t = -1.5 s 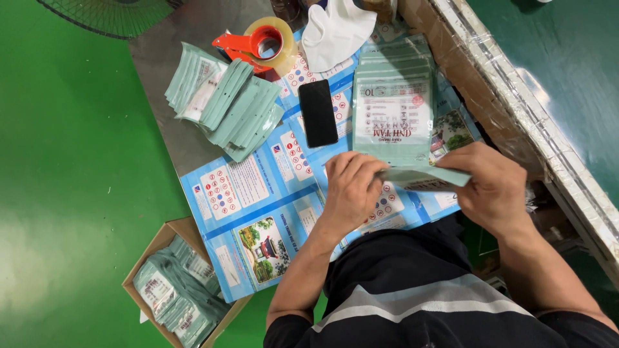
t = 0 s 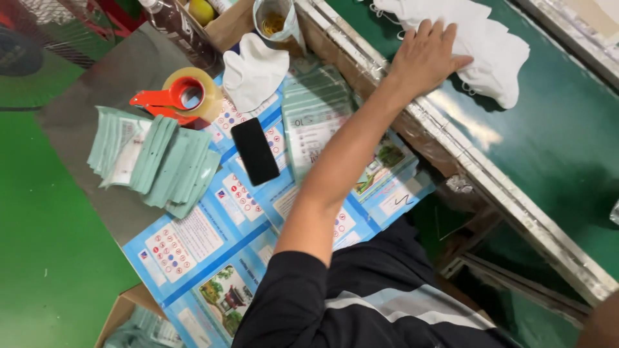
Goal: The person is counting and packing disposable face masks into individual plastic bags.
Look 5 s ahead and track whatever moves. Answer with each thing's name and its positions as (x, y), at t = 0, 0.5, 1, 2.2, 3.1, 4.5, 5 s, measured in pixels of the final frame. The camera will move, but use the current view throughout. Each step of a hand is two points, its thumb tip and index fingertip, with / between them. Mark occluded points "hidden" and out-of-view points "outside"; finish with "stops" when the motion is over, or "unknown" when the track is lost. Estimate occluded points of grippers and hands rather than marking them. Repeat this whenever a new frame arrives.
stack of white face masks: (464, 43) (499, 88) (366, 138) (276, 230) (320, 212) (327, 212) (342, 179)
green printed mask bag: (314, 143) (314, 143) (314, 143) (314, 143) (334, 148) (342, 140) (349, 151)
left hand: (471, 60)/(453, 25) (474, 132)/(484, 64) (351, 174)/(338, 145) (290, 252)/(265, 237) (299, 228)/(278, 203) (310, 229)/(308, 212) (304, 224)/(314, 207)

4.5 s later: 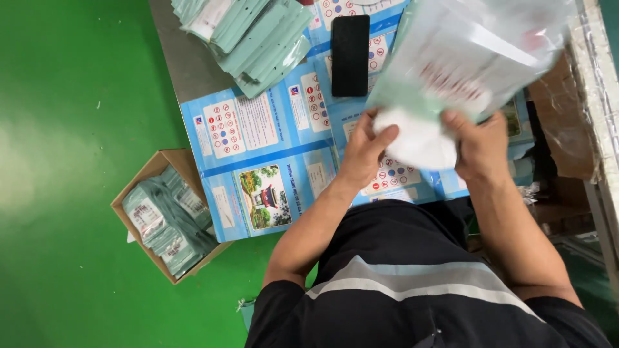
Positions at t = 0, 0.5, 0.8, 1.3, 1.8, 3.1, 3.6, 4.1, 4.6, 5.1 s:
stack of white face masks: (424, 121) (462, 92) (438, 125) hidden hidden hidden hidden hidden hidden hidden
green printed mask bag: (469, 56) (465, 75) (437, 121) (442, 149) (444, 153) hidden hidden hidden hidden hidden
stack of white face masks: hidden hidden hidden hidden hidden hidden outside outside outside (373, 120)
left hand: (397, 130)/(399, 114) (391, 123)/(408, 112) (392, 127)/(389, 123) (433, 152)/(432, 130) (433, 154)/(438, 145) (382, 252)/(385, 225) (453, 329)/(515, 314) (430, 328)/(489, 324) (486, 151)/(490, 79) (355, 134)/(348, 118)
right hand: (446, 114)/(451, 87) (417, 132)/(422, 116) (431, 176)/(440, 161) (451, 147)/(459, 139) (462, 147)/(462, 148) unknown

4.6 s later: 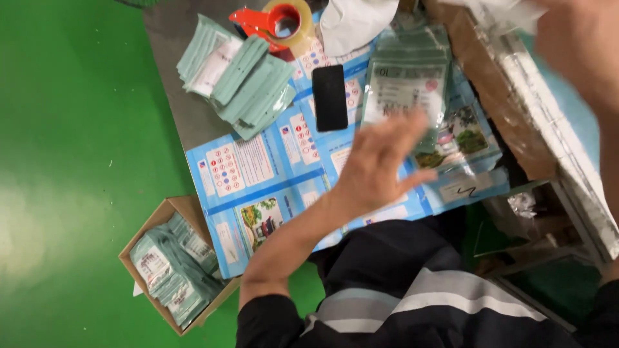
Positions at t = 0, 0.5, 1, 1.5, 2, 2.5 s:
stack of white face masks: (503, 14) (346, 161) (345, 170) (345, 173) (346, 186) (316, 171)
left hand: (435, 178)/(420, 123) (331, 175)/(323, 161) (349, 191)/(326, 176) (339, 195)/(321, 170) (336, 199)/(324, 174) (320, 187)/(294, 159)
right hand: (565, 29)/(555, 28) (373, 198)/(365, 122) (343, 200)/(358, 134) (346, 191)/(343, 150) (358, 191)/(351, 166) (398, 165)/(397, 156)

